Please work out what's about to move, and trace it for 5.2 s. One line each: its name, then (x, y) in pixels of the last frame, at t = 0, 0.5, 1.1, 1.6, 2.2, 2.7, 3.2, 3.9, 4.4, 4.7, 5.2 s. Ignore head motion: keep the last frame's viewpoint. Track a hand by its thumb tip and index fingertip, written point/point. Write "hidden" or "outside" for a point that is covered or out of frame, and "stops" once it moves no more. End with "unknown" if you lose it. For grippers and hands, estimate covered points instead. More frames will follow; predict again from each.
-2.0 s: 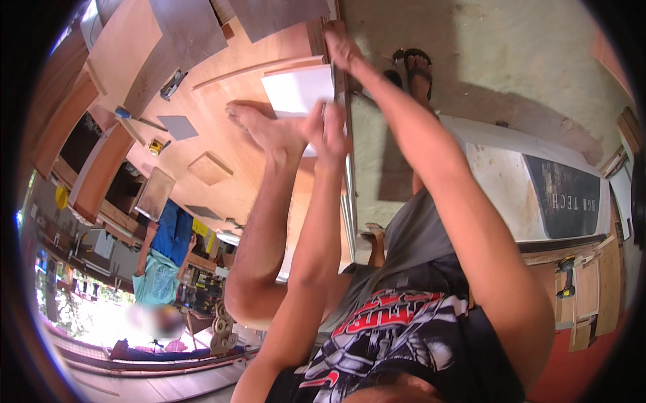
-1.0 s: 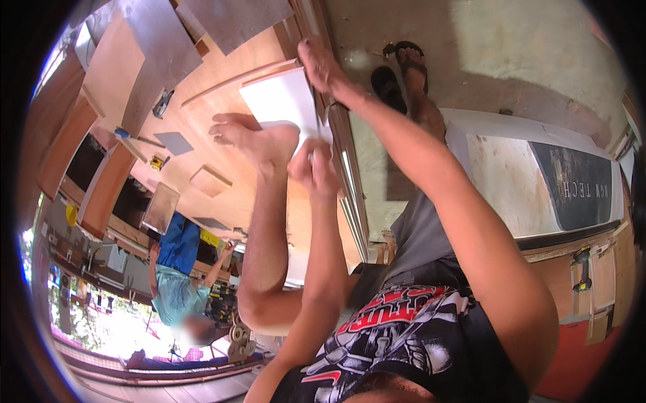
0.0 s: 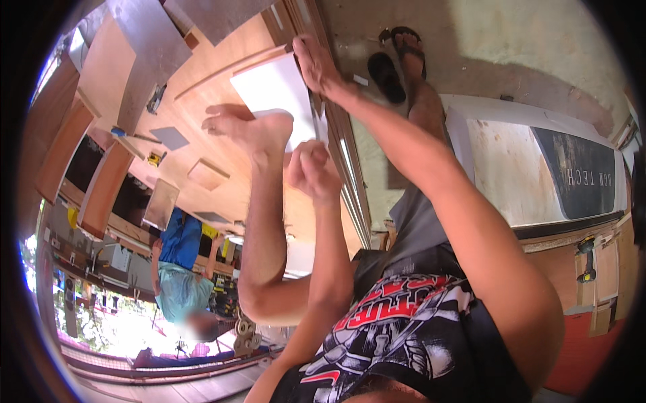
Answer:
metal try square with wooden handle: (319, 121) (324, 125) (333, 138) (341, 115) (306, 128) (304, 112) (303, 107) (298, 83) (294, 80) (293, 88) (297, 66)
left hand: (305, 147)/(323, 156) (313, 149)/(327, 156) (330, 170)/(340, 172) (353, 155)/(327, 151) (309, 140)/(312, 148) (308, 115)/(300, 122) (297, 91)/(290, 99) (269, 69)/(282, 88) (282, 73)/(296, 85) (283, 74)/(287, 83) (289, 72)/(281, 81)
right hand: (299, 47)/(299, 43) (308, 47)/(299, 49) (318, 58)/(313, 59) (394, 61)/(383, 57) (328, 101)/(323, 114) (326, 94)/(326, 108) (321, 96)/(317, 105) (320, 85)/(317, 94) (316, 83)/(313, 96) (314, 83)/(314, 98) (321, 71)/(319, 89)

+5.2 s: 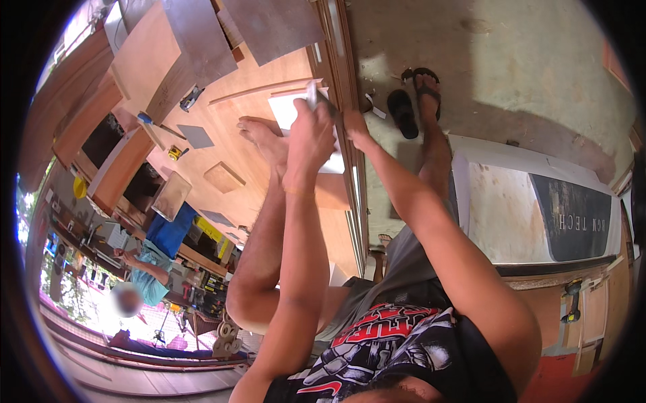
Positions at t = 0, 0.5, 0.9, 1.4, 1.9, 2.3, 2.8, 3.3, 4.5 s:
white laminated board: (288, 114) (298, 133) (298, 140) (298, 140) (308, 136) (286, 135) (296, 130) (298, 135) (298, 135)
metal try square with wooden handle: (322, 101) (279, 185) (281, 213) (279, 224) (275, 236) (280, 231) (256, 245) (331, 200) (328, 127)
left hand: (317, 110)/(309, 116) (260, 199)/(271, 201) (267, 227)/(276, 228) (271, 241)/(278, 238) (268, 254)/(275, 255) (272, 253)/(280, 249) (244, 285)/(258, 268) (361, 268)/(346, 241) (305, 157)/(323, 164)
right hand: (342, 106)/(338, 122) (322, 88)/(338, 99) (347, 71)/(357, 74) (382, 52)/(392, 60) (344, 127)/(356, 114) (315, 88)/(319, 56) (334, 119)/(337, 102) (335, 108)/(343, 102) (339, 61)/(340, 66)

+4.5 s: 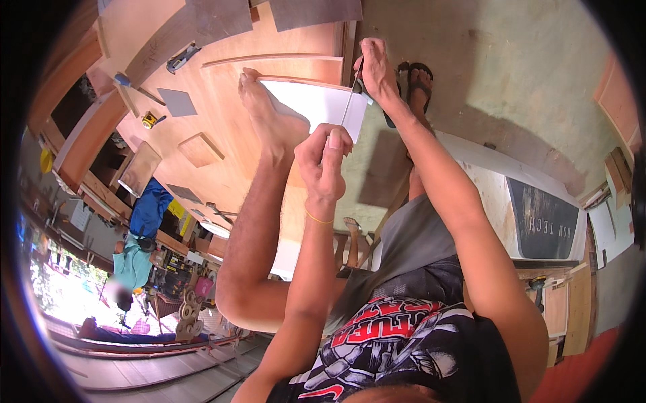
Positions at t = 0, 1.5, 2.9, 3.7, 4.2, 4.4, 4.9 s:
metal try square with wooden handle: (347, 106) (354, 141) (331, 127) (334, 110) (335, 109) (335, 98) (341, 134)
left hand: (335, 133)/(347, 143) (356, 173)/(359, 173) (340, 136)/(337, 145) (349, 119)/(341, 129) (348, 111)/(340, 118) (346, 107)/(338, 117) (367, 147)/(337, 135)
right hand: (366, 42)/(360, 47) (378, 94)/(368, 93) (341, 114)/(329, 132) (337, 114)/(325, 125) (336, 116)/(326, 125) (341, 106)/(330, 110) (361, 122)/(360, 119)

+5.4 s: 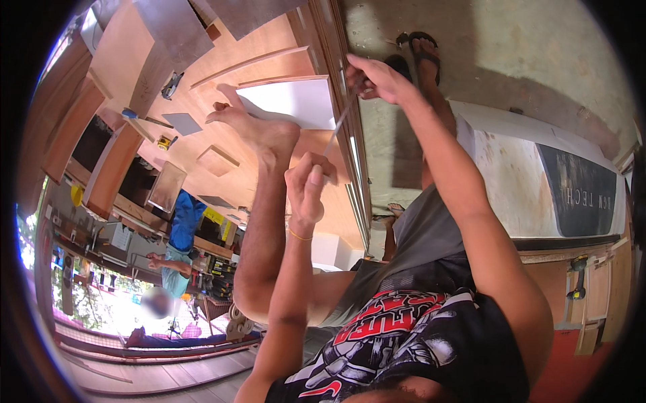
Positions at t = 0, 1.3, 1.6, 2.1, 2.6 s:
left hand: (320, 168)/(328, 176) (340, 172)/(346, 168) (340, 148)/(341, 156) (349, 153)/(342, 166) (351, 155)/(341, 169)
right hand: (348, 59)/(350, 79) (341, 44)/(339, 58) (340, 34)/(337, 50) (344, 36)/(344, 53) (347, 37)/(350, 54)

